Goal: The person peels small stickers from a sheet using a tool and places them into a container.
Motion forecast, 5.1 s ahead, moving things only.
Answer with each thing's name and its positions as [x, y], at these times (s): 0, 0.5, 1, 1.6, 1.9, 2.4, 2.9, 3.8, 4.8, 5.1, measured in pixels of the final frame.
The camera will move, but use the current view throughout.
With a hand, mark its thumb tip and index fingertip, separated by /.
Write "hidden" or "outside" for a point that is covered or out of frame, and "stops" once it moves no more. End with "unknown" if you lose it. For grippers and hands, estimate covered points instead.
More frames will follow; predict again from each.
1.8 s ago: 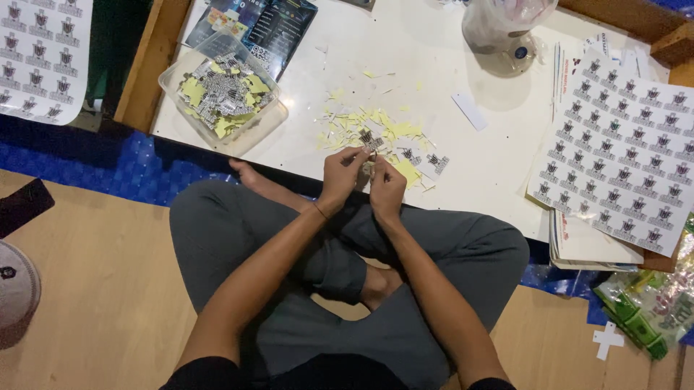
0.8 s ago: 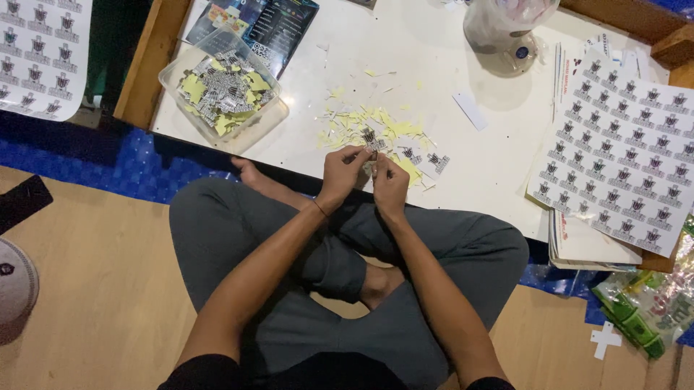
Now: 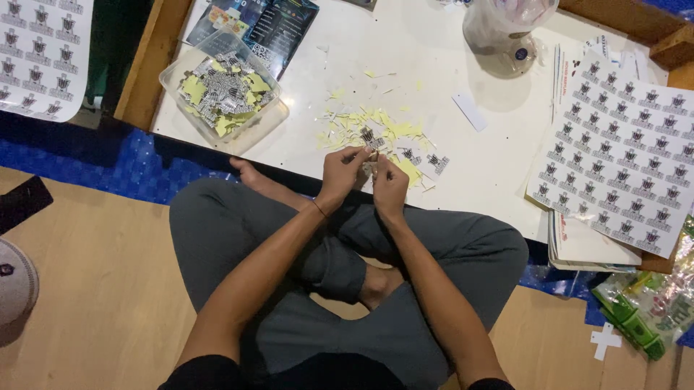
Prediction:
small black-and-white logo sticker: [371, 138] [374, 138] [375, 138] [376, 139] [374, 138] [375, 139] [376, 140] [374, 139] [387, 143] [383, 143]
small dark metal cutting tool: [375, 160] [374, 161] [373, 162] [373, 161] [374, 162] [374, 160] [375, 160] [376, 161] [408, 156] [405, 158]
left hand: [370, 147]/[370, 148] [374, 149]/[370, 149] [376, 149]/[371, 148] [373, 148]/[371, 150] [371, 147]/[370, 152] [371, 147]/[370, 150] [369, 149]/[369, 153] [369, 148]/[369, 151] [379, 149]/[375, 158] [380, 151]/[377, 132]
right hand: [384, 154]/[372, 179] [381, 156]/[373, 181] [385, 155]/[371, 179] [381, 152]/[367, 171] [383, 157]/[370, 179] [381, 152]/[370, 171] [374, 154]/[374, 159] [384, 154]/[370, 161] [398, 148]/[396, 149] [394, 150]/[393, 151]

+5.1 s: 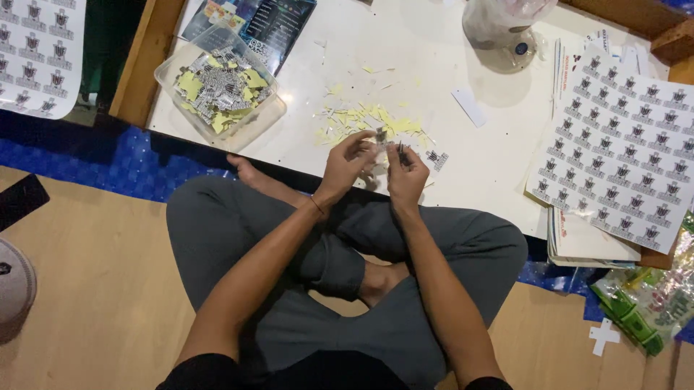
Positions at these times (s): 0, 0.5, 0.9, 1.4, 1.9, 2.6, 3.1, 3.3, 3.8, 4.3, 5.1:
small black-and-white logo sticker: [381, 140] [368, 137] [378, 138] [374, 140] [378, 143] [378, 138] [380, 139] [378, 135] [370, 129] stops
small dark metal cutting tool: [402, 155] [398, 152] [401, 153] [391, 157] [387, 156] [393, 154] [396, 152] [380, 153] [372, 157] stops
left hand: [377, 148]/[374, 129] [368, 146]/[360, 129] [367, 140]/[367, 136] [367, 142]/[363, 135] [369, 141]/[368, 140] [373, 146]/[371, 143] [377, 147]/[378, 144] [372, 143]/[369, 140] [366, 141]/[365, 144] stops
right hand: [391, 147]/[390, 148] [387, 146]/[383, 147] [391, 145]/[390, 146] [379, 150]/[379, 151] [376, 153]/[374, 154] [380, 149]/[379, 152] [385, 147]/[384, 150] [386, 144]/[373, 160] [379, 152]/[366, 158] stops

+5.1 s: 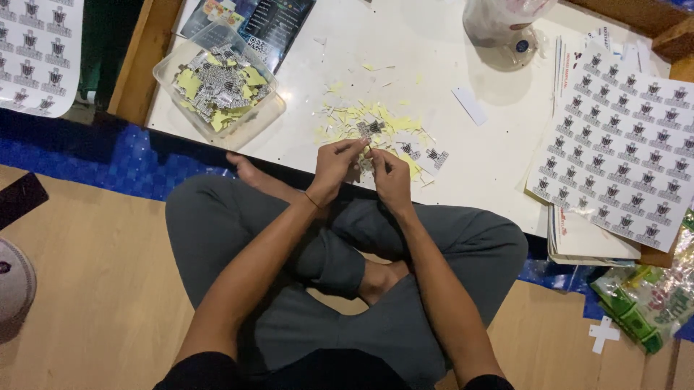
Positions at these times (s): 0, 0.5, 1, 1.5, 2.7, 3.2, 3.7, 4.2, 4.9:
small black-and-white logo sticker: [371, 129] [382, 139] [385, 139] [376, 132] stops
small dark metal cutting tool: [370, 156] [401, 150] [408, 149] [394, 161] [391, 165] [389, 166] [382, 161] [377, 151] [375, 152]
left hand: [366, 140]/[365, 144] [379, 150]/[376, 147] [377, 150]/[376, 146] [366, 138]/[363, 137] stops
right hand: [374, 149]/[365, 159] [389, 146]/[385, 148] [395, 142]/[396, 149] [383, 151]/[373, 157] [377, 151]/[382, 178] [376, 152]/[371, 163] [370, 154]/[373, 147] stops

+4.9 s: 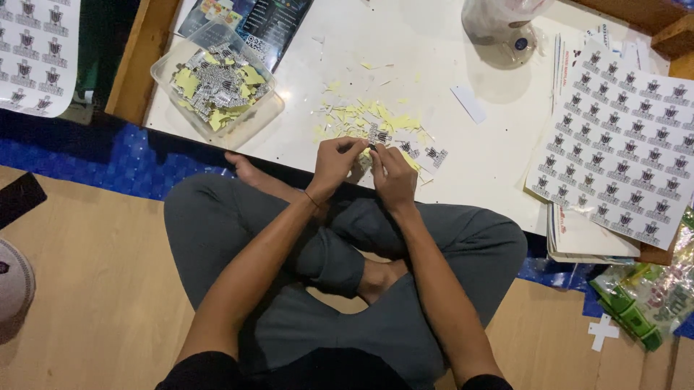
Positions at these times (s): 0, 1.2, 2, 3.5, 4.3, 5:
small black-and-white logo sticker: [378, 134] [368, 141] [371, 151] [370, 156] stops
small dark metal cutting tool: [374, 151] [391, 152] [379, 152] stops
right hand: [371, 152]/[375, 145] [377, 148]/[379, 148] [385, 147]/[376, 140] stops

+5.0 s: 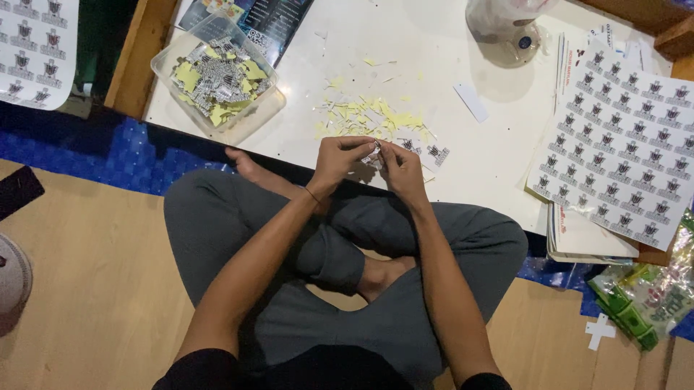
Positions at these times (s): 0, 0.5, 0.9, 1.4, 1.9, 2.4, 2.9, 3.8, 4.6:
small black-and-white logo sticker: [372, 155] [373, 155] [376, 157] [378, 159] [378, 161] [376, 163] [372, 151] [357, 134] [360, 135]
small dark metal cutting tool: [381, 149] [380, 148] [384, 152] [383, 156] [383, 158] [382, 162] [397, 155] [386, 149] [377, 153]
left hand: [375, 144]/[372, 137] [377, 148]/[376, 138] [377, 151]/[377, 144] [376, 160]/[379, 153] [376, 161]/[378, 155] [375, 165]/[377, 158] [374, 161]/[379, 147] [365, 142]/[360, 148] [373, 140]/[365, 151]
right hand: [386, 143]/[373, 144] [384, 139]/[373, 153] [385, 145]/[376, 154] [387, 152]/[377, 153] [386, 154]/[377, 154] [383, 160]/[375, 157] [383, 155]/[382, 153] [390, 142]/[375, 150] [376, 144]/[375, 176]

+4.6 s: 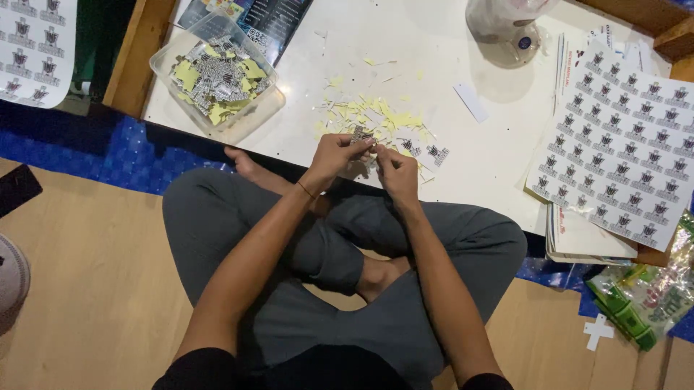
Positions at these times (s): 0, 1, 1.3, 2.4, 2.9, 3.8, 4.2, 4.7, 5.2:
small black-and-white logo sticker: [361, 134] [361, 127] [371, 127] [372, 128] [377, 144] [373, 135] stops
small dark metal cutting tool: [377, 153] [392, 151] [383, 156] [381, 148] [394, 156] [394, 162] stops
left hand: [374, 140]/[365, 151] [364, 133]/[362, 132] [370, 134]/[369, 128] [371, 137]/[369, 134] [376, 151]/[375, 146] [372, 145]/[373, 149] [371, 147]/[373, 150] [374, 148]/[374, 152] [371, 145]/[373, 146]
right hand: [377, 143]/[376, 176] [385, 154]/[384, 128] [379, 166]/[372, 142] [396, 142]/[373, 153] [407, 134]/[382, 132] [376, 145]/[380, 170] [374, 148]/[377, 170] [374, 151]/[371, 159] [372, 147]/[368, 163]

